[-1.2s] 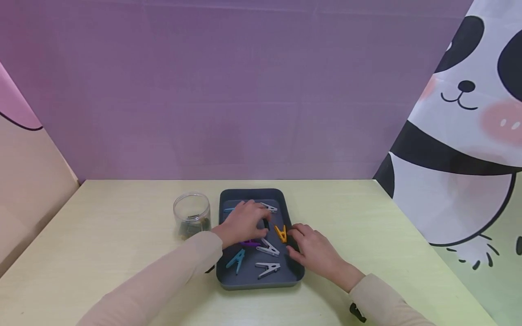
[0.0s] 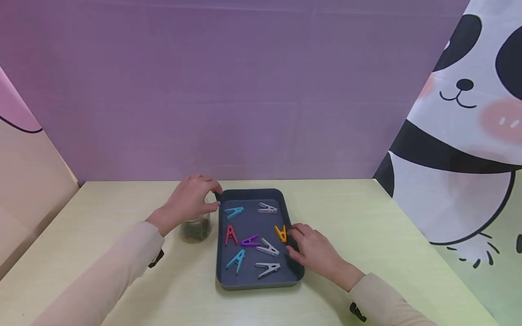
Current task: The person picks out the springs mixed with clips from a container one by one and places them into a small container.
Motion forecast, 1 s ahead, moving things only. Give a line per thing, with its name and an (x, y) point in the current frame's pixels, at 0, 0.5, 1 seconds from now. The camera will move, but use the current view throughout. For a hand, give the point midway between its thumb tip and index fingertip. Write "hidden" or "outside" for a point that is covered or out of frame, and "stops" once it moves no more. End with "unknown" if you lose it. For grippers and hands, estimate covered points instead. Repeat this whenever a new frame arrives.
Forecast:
small black spring: (218, 197) (198, 199) (191, 206)
left hand: (232, 198) (213, 199) (207, 205)

